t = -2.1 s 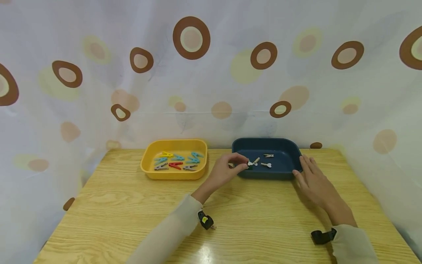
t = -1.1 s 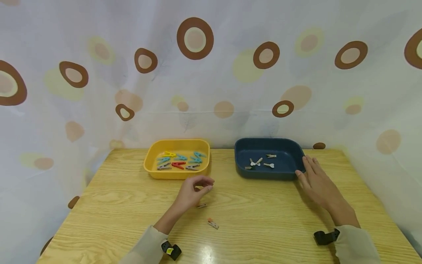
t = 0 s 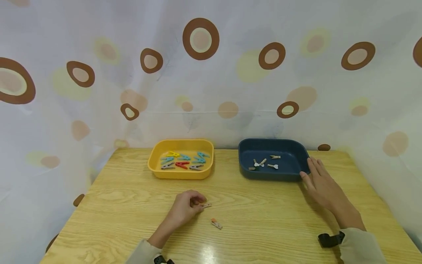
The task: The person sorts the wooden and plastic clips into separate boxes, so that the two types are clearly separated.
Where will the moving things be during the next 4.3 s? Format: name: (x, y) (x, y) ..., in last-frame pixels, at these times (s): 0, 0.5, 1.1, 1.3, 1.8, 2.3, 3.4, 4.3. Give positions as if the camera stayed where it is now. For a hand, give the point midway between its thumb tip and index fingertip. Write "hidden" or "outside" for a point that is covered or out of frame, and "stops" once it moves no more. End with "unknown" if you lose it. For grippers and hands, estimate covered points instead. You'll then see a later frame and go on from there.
wooden clip with orange decoration: (206, 206) (206, 203) (206, 196) (210, 192) (216, 187) (221, 185) (241, 174) (258, 165)
left hand: (210, 201) (210, 201) (212, 194) (215, 191) (222, 186) (227, 182) (243, 172) (261, 165)

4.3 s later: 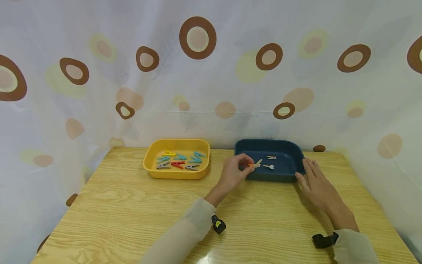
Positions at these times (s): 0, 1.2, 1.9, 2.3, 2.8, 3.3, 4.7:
wooden clip with orange decoration: (255, 166) (276, 157) (286, 158) (283, 160) (281, 163) stops
left hand: (257, 165) (278, 158) (288, 157) (289, 159) (283, 155) (277, 156) (231, 184)

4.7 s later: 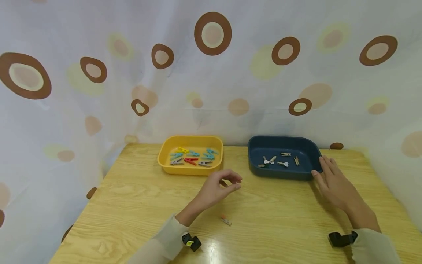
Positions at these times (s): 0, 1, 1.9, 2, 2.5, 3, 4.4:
wooden clip with orange decoration: (226, 221) (226, 221) (225, 217) (226, 214) (226, 201) (229, 199) (253, 173)
left hand: (245, 181) (230, 214) (229, 212) (229, 210) (229, 200) (233, 198) (254, 172)

